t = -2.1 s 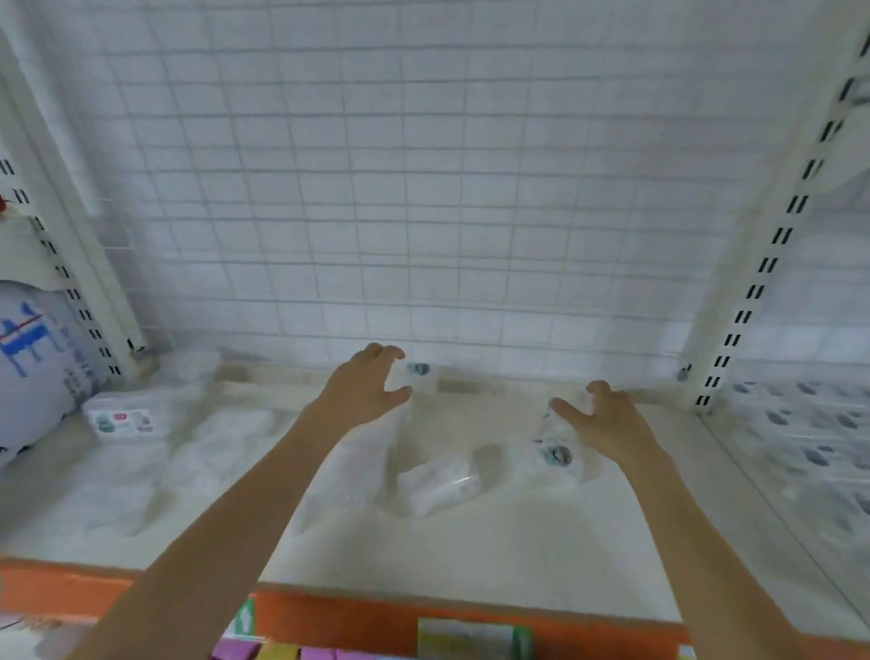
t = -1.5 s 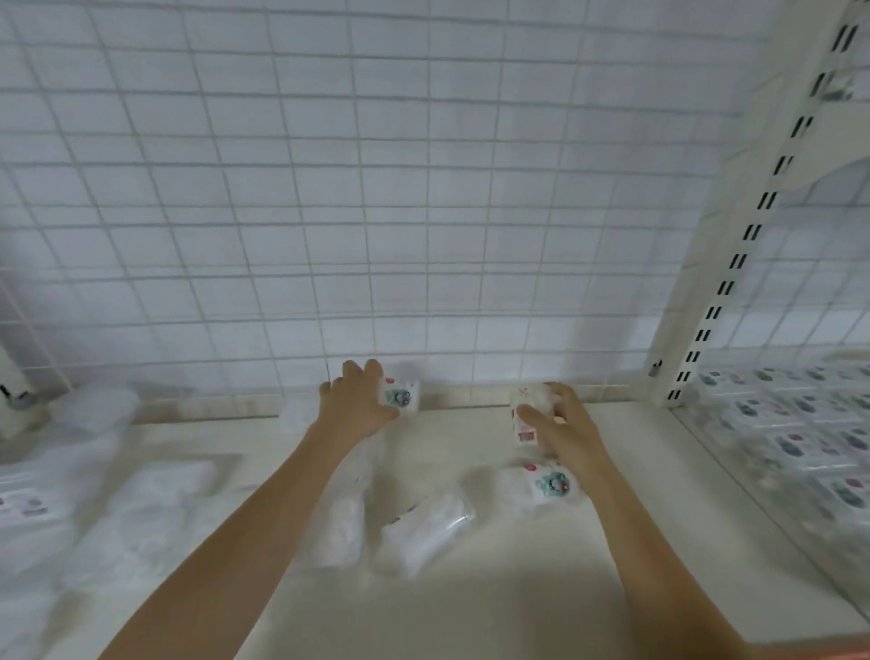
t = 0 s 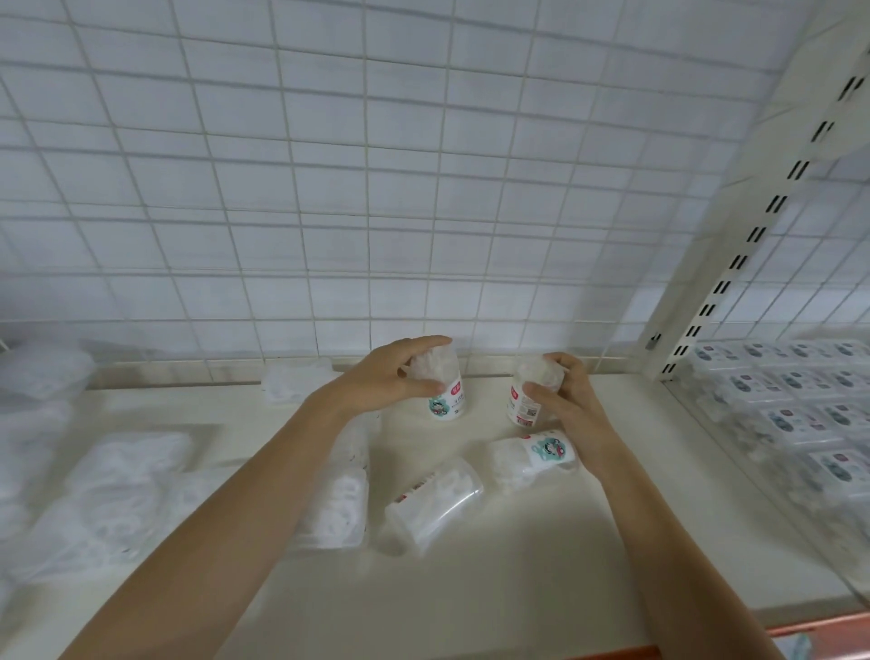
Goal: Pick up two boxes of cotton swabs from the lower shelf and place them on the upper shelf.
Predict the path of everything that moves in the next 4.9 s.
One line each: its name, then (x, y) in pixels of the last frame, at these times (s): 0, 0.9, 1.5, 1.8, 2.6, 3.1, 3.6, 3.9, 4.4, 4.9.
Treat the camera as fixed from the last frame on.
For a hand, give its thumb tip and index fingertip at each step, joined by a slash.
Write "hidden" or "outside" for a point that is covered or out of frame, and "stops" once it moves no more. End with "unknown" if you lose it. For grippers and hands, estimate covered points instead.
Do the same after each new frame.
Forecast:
round cotton swab tub: (440, 382) (423, 381) (485, 377) (682, 467) outside outside outside outside outside outside
round cotton swab tub: (533, 393) (549, 398) (697, 453) outside hidden outside outside outside outside outside
left hand: (443, 385)/(454, 339) (440, 358)/(434, 344) (502, 350)/(507, 330) (736, 450)/(719, 426) outside outside outside outside outside outside
right hand: (524, 389)/(541, 362) (548, 370)/(530, 365) (712, 430)/(699, 421) outside unknown

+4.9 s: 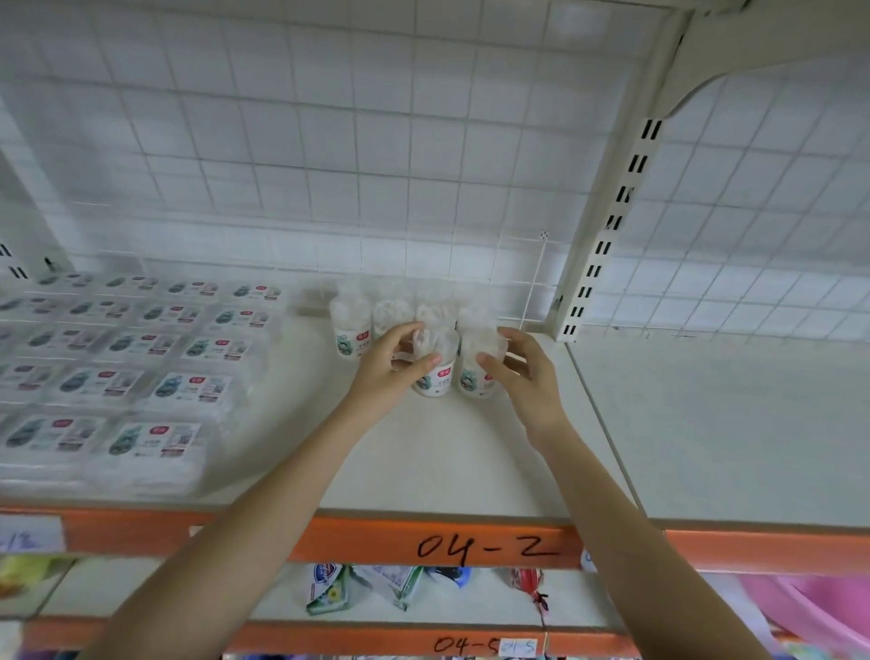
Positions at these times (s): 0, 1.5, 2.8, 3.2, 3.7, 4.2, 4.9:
right hand: (480, 356)/(495, 330) (464, 384)/(505, 339) outside unknown

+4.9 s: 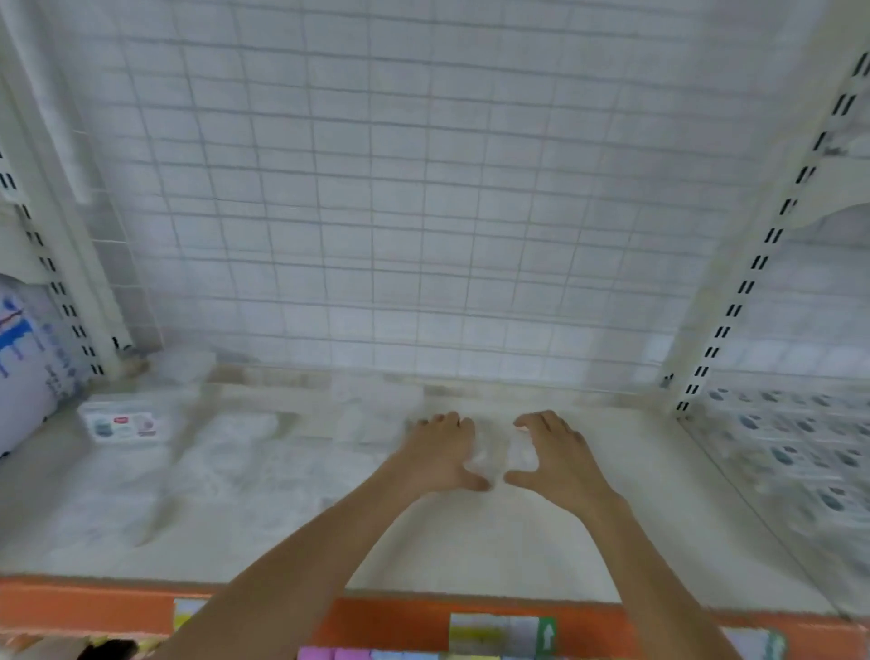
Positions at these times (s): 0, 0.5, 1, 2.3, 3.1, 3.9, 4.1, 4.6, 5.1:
round cotton swab tub: (478, 452) (469, 415) (460, 422) (469, 419) outside outside outside outside outside
round cotton swab tub: (522, 450) (555, 428) (553, 434) (627, 497) outside outside outside outside outside
left hand: (493, 483)/(467, 433) (483, 386)/(485, 404) (475, 389)/(479, 409) (480, 383)/(484, 393) outside outside outside outside outside
right hand: (499, 470)/(513, 418) (538, 405)/(546, 408) (552, 396)/(545, 407) (643, 449)/(624, 446) outside outside outside outside outside

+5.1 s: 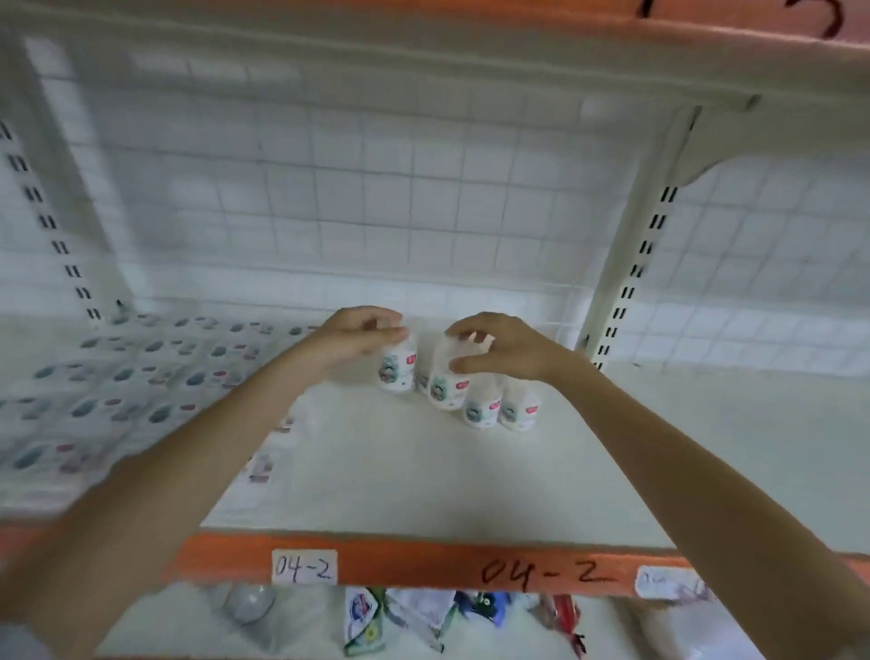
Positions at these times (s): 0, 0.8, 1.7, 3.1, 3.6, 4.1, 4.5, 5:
round cotton swab tub: (397, 362) (400, 392) (399, 392) hidden (398, 390) (399, 392) stops
round cotton swab tub: (451, 374) (444, 395) (441, 394) (440, 401) stops
left hand: (412, 333)/(406, 320) (405, 383)/(400, 352) (403, 381)/(397, 352) (490, 386)/(500, 366) (405, 377)/(404, 333) (401, 387)/(410, 364) (406, 387)/(405, 348) (361, 499)/(358, 471)
right hand: (448, 364)/(444, 334) (437, 389)/(435, 362) (438, 385)/(434, 358) (522, 391)/(518, 378) (524, 393)/(527, 358) (520, 390)/(514, 366) (515, 397)/(520, 358) (579, 550)/(582, 525)

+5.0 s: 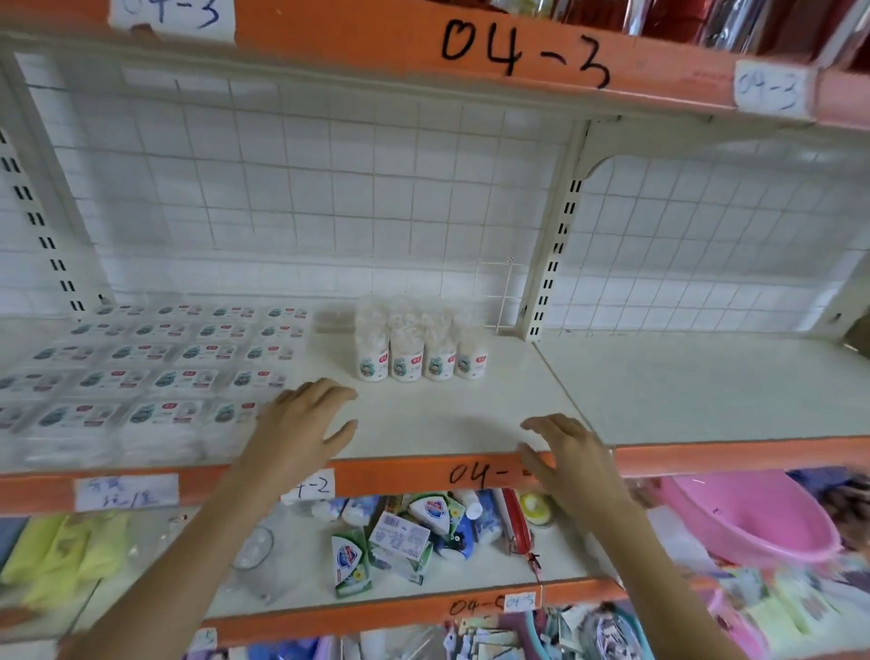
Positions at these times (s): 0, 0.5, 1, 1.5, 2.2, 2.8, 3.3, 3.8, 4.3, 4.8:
left hand: (352, 421)/(346, 407) outside unknown
right hand: (519, 444)/(521, 431) outside/(445, 631) outside outside outside outside outside outside outside outside

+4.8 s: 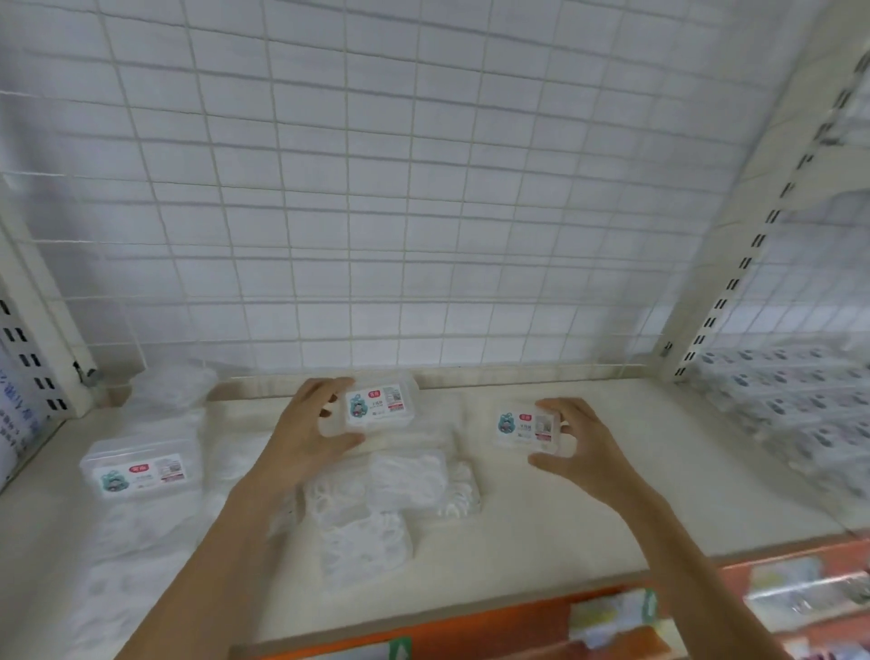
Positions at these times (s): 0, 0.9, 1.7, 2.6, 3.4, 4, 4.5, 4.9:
rectangular cotton swab box: (378, 404) outside outside (740, 350) (731, 348) stops
rectangular cotton swab box: (527, 426) outside outside (786, 349) (764, 345) (777, 349) stops
left hand: (362, 438)/(359, 385) outside outside (746, 360)/(720, 335) (729, 354)/(718, 342) (777, 391)/(764, 366) outside outside
right hand: (529, 460)/(534, 408) outside outside (801, 365)/(776, 330) (774, 357)/(762, 341) outside/(865, 354) outside outside

